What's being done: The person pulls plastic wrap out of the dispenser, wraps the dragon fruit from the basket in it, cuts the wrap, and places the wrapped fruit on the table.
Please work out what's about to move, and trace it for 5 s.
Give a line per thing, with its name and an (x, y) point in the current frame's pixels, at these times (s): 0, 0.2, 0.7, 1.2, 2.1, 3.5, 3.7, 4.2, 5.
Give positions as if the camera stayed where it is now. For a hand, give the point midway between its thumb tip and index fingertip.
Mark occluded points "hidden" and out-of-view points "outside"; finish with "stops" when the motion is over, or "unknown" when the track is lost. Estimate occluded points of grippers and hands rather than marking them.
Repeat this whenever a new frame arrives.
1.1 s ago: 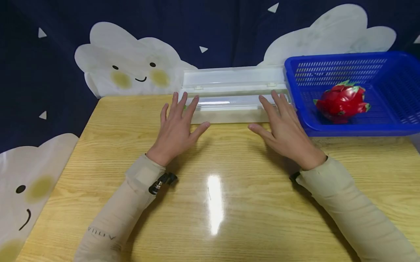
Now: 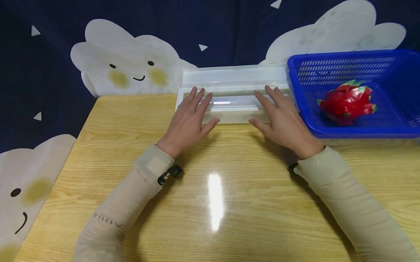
left hand: (215, 107) (215, 106) (215, 109) (215, 110) (213, 109) (213, 112) (212, 112) stops
right hand: (255, 107) (255, 107) (255, 108) (257, 109) (260, 109) (261, 111) stops

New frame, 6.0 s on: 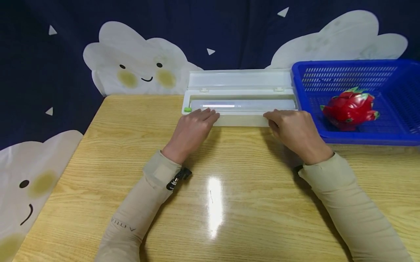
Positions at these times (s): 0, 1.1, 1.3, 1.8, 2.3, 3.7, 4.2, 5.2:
left hand: (216, 116) (216, 119) (216, 120) (217, 122) (217, 122) (216, 124) stops

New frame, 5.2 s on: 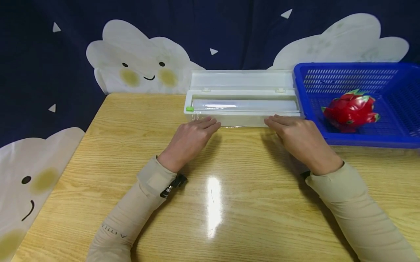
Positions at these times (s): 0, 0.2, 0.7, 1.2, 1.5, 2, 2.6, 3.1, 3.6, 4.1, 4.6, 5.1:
clear plastic wrap sheet: (245, 116) (245, 117) (245, 117) (245, 118) (244, 119) (244, 120) (244, 122) (245, 123) (245, 123) stops
left hand: (217, 126) (217, 127) (217, 127) (217, 129) (217, 130) (217, 132) (215, 135) (215, 136) (215, 137) (215, 139) stops
right hand: (272, 123) (272, 123) (272, 125) (272, 125) (272, 127) (272, 130) (271, 134) (272, 134) (272, 136) (273, 137) (274, 139) (275, 140)

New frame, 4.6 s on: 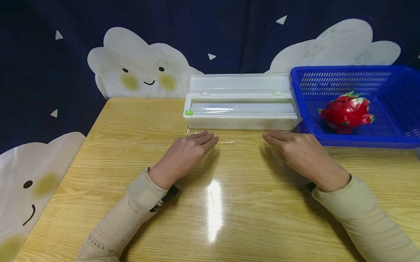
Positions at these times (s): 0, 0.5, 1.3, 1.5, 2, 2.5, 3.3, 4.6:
clear plastic wrap sheet: (243, 127) (242, 128) (242, 131) (242, 132) (242, 133) (242, 134) (242, 137) (242, 141)
left hand: (214, 142) (214, 144) (213, 148) (212, 149) (211, 151) (211, 155) (211, 159) (211, 168)
right hand: (272, 141) (273, 141) (272, 146) (273, 147) (273, 150) (273, 154) (274, 159) (273, 168)

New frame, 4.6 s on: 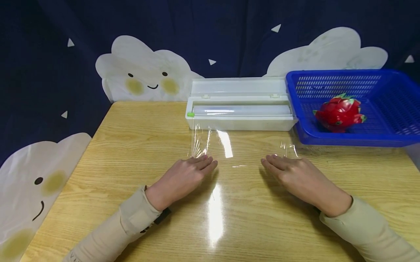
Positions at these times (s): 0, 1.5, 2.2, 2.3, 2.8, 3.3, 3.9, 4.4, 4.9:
clear plastic wrap sheet: (241, 140) (241, 146) (242, 148) (242, 148) (242, 150) (242, 152) (241, 154) stops
left hand: (212, 165) (212, 175) (211, 179) (211, 180) (211, 184) (211, 188) (211, 190) (210, 192) (210, 195)
right hand: (271, 165) (273, 175) (272, 180) (272, 181) (272, 184) (272, 188) (272, 191) (271, 194) (270, 196)

